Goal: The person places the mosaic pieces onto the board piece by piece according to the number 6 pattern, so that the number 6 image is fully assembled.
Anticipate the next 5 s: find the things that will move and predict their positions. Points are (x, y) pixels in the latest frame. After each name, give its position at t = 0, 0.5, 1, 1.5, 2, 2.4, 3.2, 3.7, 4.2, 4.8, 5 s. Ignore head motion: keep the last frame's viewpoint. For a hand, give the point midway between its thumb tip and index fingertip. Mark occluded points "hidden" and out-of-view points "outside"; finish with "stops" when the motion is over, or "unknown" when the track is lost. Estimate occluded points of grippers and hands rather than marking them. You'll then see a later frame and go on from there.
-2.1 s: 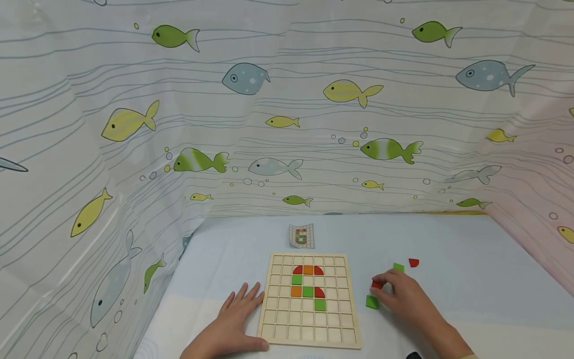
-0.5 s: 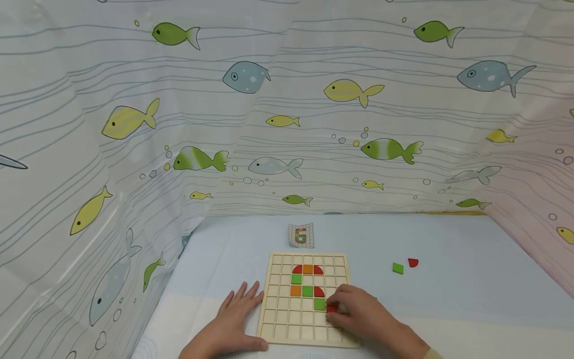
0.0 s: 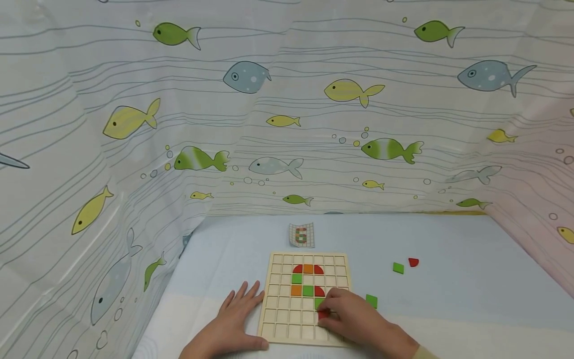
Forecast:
green square mosaic piece: (371, 301) (371, 301) (371, 301) (371, 301) (371, 301) (371, 301) (371, 301) (373, 301) (373, 299) (361, 305) (355, 307)
right hand: (313, 322) (309, 322) (311, 321) (322, 316) (340, 305) (357, 292) (372, 295) (368, 306) (368, 303) (355, 310) (348, 314)

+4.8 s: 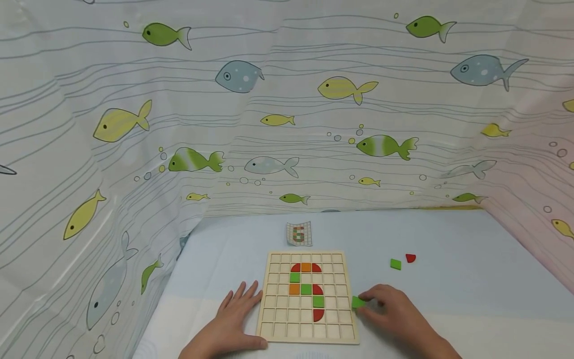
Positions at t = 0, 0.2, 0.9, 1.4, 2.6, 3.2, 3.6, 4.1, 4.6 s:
green square mosaic piece: (358, 302) (352, 305) (327, 310) (314, 311) (306, 315) stops
right hand: (353, 308) (346, 311) (321, 316) (309, 316) (301, 321) (300, 320) (309, 309) (324, 301) (340, 291)

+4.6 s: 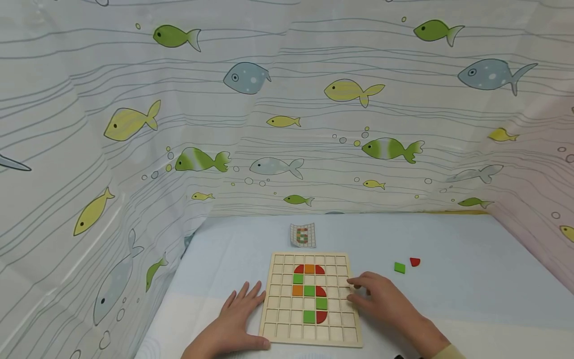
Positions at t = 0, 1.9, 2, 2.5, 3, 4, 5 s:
red quarter-circle mosaic piece: (415, 261) (415, 261) (415, 261) (414, 264) (412, 266) (390, 265) (334, 285)
right hand: (343, 293) (412, 266) (412, 266) (412, 268) (412, 272) (388, 271) (331, 291)

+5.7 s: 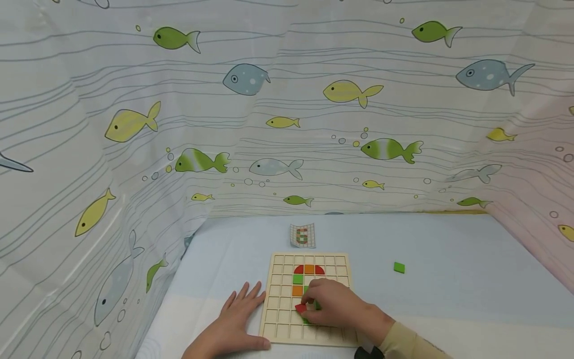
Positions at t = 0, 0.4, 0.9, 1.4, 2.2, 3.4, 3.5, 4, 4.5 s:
right hand: (297, 314) (292, 321) (294, 323) (296, 318) (328, 292) (385, 268) (390, 267) (395, 269) (395, 270)

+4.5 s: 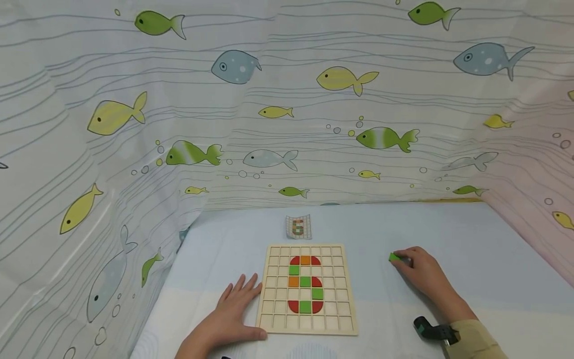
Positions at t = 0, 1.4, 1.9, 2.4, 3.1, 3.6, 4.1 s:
green square mosaic piece: (394, 258) (350, 267) (328, 274) (313, 283) (295, 292) (291, 294) (291, 294)
right hand: (390, 261) (345, 271) (323, 279) (307, 287) (288, 296) stops

